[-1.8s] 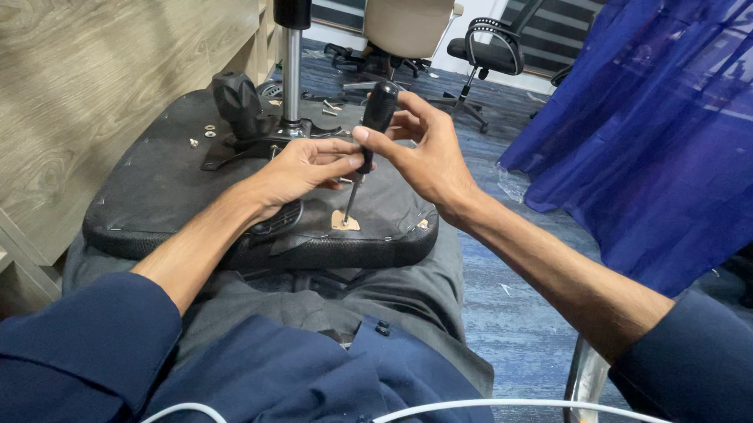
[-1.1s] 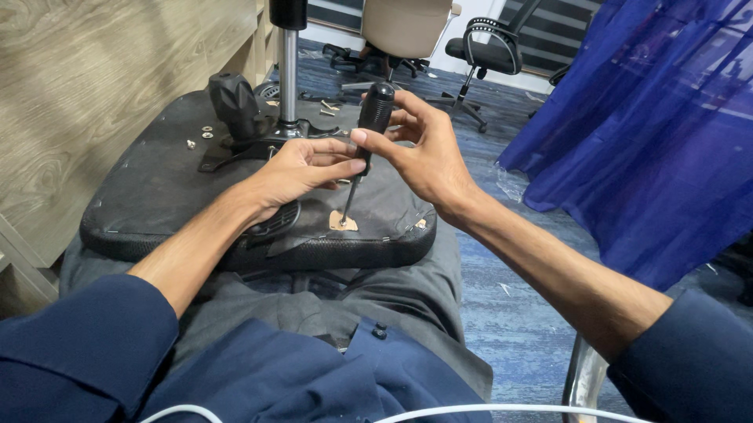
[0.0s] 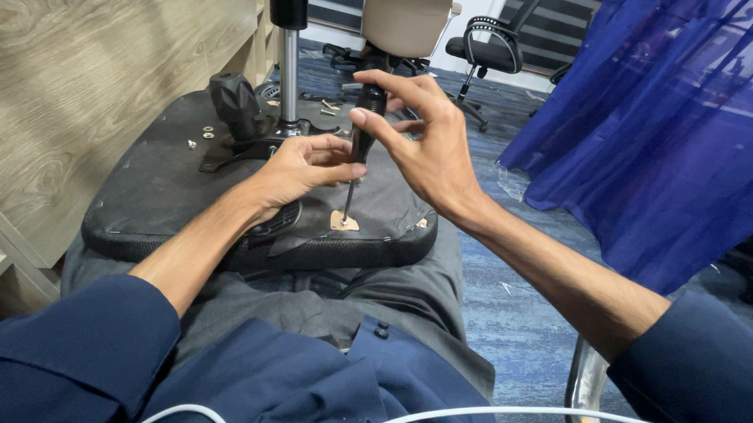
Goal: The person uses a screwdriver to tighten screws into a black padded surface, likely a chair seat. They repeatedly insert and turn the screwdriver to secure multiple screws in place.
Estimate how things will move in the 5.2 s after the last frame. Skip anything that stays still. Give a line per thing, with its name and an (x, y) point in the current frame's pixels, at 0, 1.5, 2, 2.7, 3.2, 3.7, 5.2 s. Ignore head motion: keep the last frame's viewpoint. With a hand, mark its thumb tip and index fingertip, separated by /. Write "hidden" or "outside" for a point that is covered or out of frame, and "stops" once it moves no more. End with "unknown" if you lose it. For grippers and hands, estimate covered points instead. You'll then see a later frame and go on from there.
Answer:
left hand: (194, 203)/(197, 159) (210, 241)/(174, 212) (195, 219)/(181, 178) (205, 215)/(204, 159) (196, 233)/(170, 196) (203, 229)/(186, 182) (194, 222)/(173, 186)
right hand: (503, 147)/(492, 111) (512, 184)/(518, 147) (503, 218)/(534, 183) (524, 153)/(526, 114) (515, 197)/(534, 160) (513, 183)/(524, 149) (524, 190)/(542, 153)

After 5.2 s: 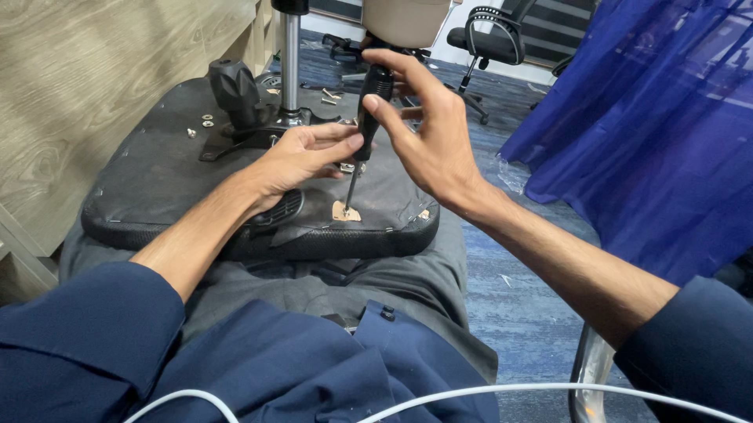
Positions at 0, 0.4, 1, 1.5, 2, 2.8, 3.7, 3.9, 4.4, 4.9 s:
left hand: (195, 215)/(174, 178) (193, 201)/(187, 161) (207, 211)/(201, 161) (194, 181)/(193, 130) (189, 204)/(183, 160) (204, 192)/(207, 137) (205, 237)/(174, 199) (189, 176)/(187, 130) (210, 202)/(209, 149) (202, 260)/(156, 220)
right hand: (529, 183)/(549, 145) (528, 167)/(538, 127) (525, 165)/(529, 124) (520, 169)/(533, 130) (525, 170)/(534, 128) (524, 156)/(526, 117) (530, 196)/(555, 160) (525, 157)/(527, 116) (527, 194)/(565, 163) (539, 192)/(564, 154)

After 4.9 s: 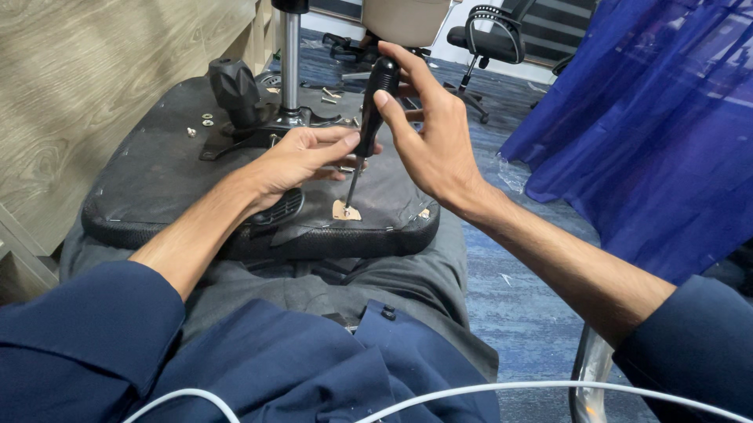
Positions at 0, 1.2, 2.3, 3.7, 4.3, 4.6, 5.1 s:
left hand: (202, 259)/(156, 219) (204, 231)/(173, 189) (198, 209)/(192, 168) (190, 232)/(161, 195) (193, 221)/(178, 181) (192, 184)/(192, 144) (205, 234)/(171, 203)
right hand: (540, 191)/(565, 153) (530, 184)/(553, 145) (533, 165)/(547, 126) (531, 174)/(551, 137) (531, 172)/(547, 137) (532, 158)/(535, 117) (533, 179)/(553, 141)

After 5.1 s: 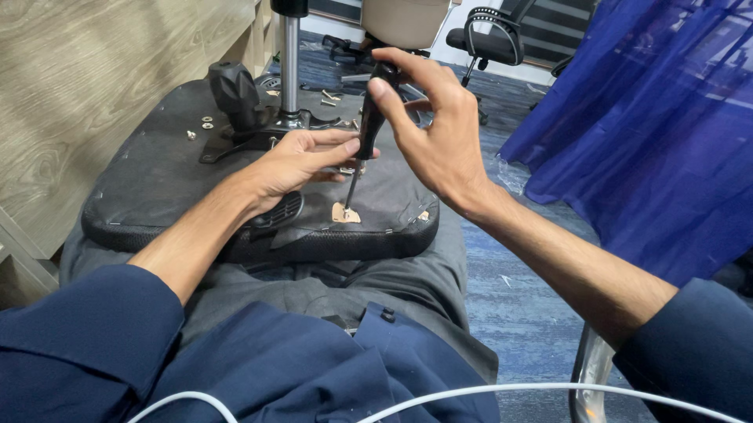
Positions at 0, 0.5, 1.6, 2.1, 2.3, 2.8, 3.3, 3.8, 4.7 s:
left hand: (206, 235)/(172, 204) (198, 216)/(186, 177) (201, 176)/(199, 138) (207, 239)/(166, 202) (232, 180)/(263, 119) (207, 191)/(211, 144) (196, 217)/(186, 175) (193, 214)/(175, 178) (209, 234)/(163, 205)
right hand: (532, 179)/(552, 142) (528, 178)/(545, 142) (527, 165)/(540, 129) (528, 184)/(542, 145) (522, 157)/(529, 113) (531, 155)/(533, 114) (539, 163)/(550, 125) (528, 165)/(543, 128) (522, 176)/(526, 134)

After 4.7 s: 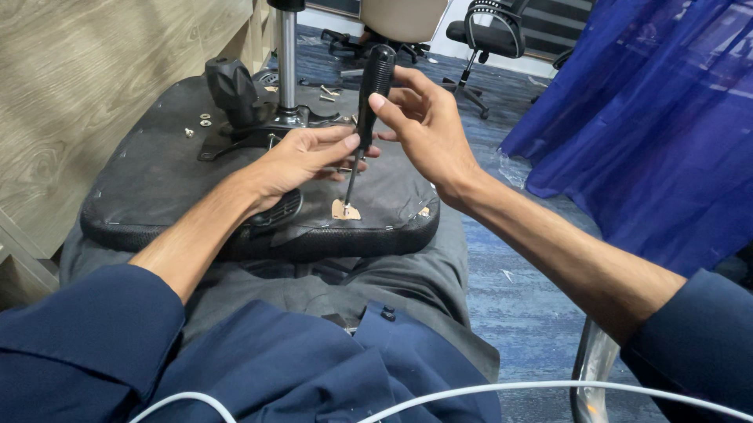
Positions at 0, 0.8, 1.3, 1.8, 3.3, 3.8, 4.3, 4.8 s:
left hand: (206, 232)/(159, 203) (199, 191)/(185, 153) (201, 185)/(204, 130) (195, 217)/(162, 178) (204, 201)/(193, 163) (249, 150)/(298, 100) (221, 201)/(202, 164) (310, 142)/(348, 70)
right hand: (523, 171)/(528, 128) (506, 227)/(549, 196) (508, 208)/(537, 169) (515, 205)/(557, 174) (520, 189)/(564, 158) (534, 178)/(559, 141) (500, 220)/(556, 201) (530, 200)/(574, 171)

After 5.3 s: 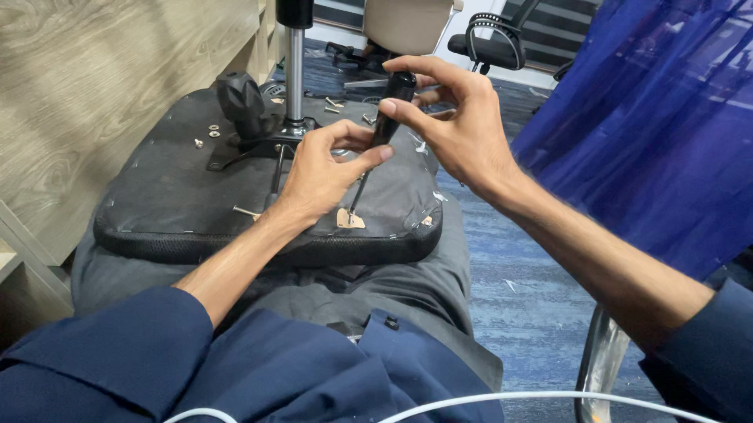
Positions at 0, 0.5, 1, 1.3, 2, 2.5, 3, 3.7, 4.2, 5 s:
left hand: (230, 188)/(229, 151) (236, 185)/(233, 152) (230, 216)/(212, 184) (239, 177)/(243, 139) (227, 209)/(211, 173) (230, 189)/(229, 150) (254, 199)/(256, 136) (228, 216)/(214, 174) (241, 240)/(213, 199) (224, 214)/(208, 180)
right hand: (549, 189)/(581, 150) (545, 165)/(557, 129) (543, 179)/(580, 150) (543, 178)/(573, 147) (551, 179)/(577, 144) (537, 185)/(561, 150) (529, 200)/(570, 171) (539, 182)/(577, 150) (526, 197)/(572, 165) (523, 204)/(567, 177)

